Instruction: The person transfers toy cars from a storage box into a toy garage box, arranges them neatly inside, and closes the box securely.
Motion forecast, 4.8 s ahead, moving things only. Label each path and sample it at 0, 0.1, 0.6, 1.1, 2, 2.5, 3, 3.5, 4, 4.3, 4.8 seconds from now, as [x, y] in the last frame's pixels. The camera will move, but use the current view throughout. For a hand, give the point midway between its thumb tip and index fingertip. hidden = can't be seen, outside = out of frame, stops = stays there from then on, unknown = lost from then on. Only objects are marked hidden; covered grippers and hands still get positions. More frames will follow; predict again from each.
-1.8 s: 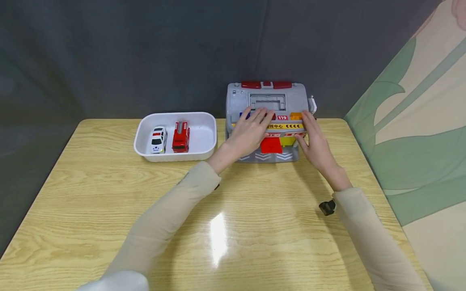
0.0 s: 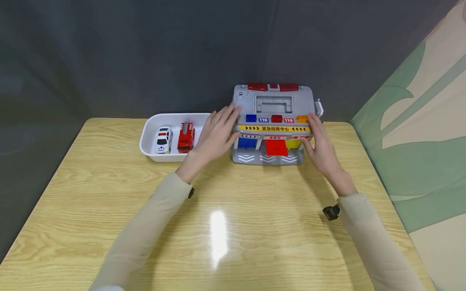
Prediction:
red toy fire truck: [186, 137] [186, 137] [186, 137] [186, 137] [191, 137] [192, 136] [196, 136] [202, 136] [204, 135] stops
left hand: [245, 120] [239, 121] [203, 118] [188, 125] [193, 132] [196, 136] [199, 137] [204, 140] [208, 137] [207, 135] [207, 132]

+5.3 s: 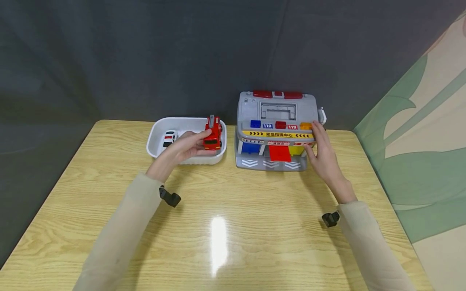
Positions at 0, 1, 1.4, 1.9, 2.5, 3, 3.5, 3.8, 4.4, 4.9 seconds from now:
red toy fire truck: [213, 133] [228, 166] [231, 175] [237, 172] [252, 176] [263, 175] [272, 172] [274, 170] [276, 169] [277, 167]
left hand: [217, 134] [233, 173] [237, 184] [241, 180] [258, 186] [270, 183] [279, 180] [281, 178] [281, 172] [282, 171]

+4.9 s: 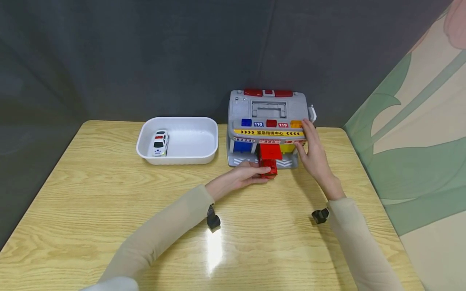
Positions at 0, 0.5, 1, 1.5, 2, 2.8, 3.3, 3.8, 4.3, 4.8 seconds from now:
left hand: [274, 169] [272, 171] [273, 169] [273, 167] [271, 166] [266, 161] [264, 160] [265, 156] [267, 157] [262, 155]

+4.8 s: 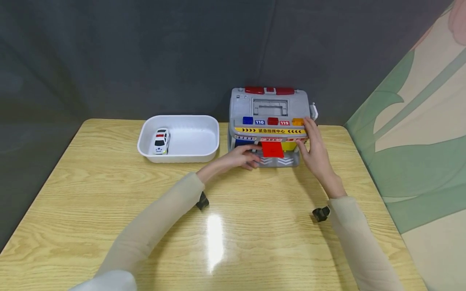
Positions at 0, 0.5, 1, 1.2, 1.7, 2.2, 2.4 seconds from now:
left hand: [263, 154] [264, 154] [260, 154] [253, 151] [234, 137] [249, 124] [255, 123]

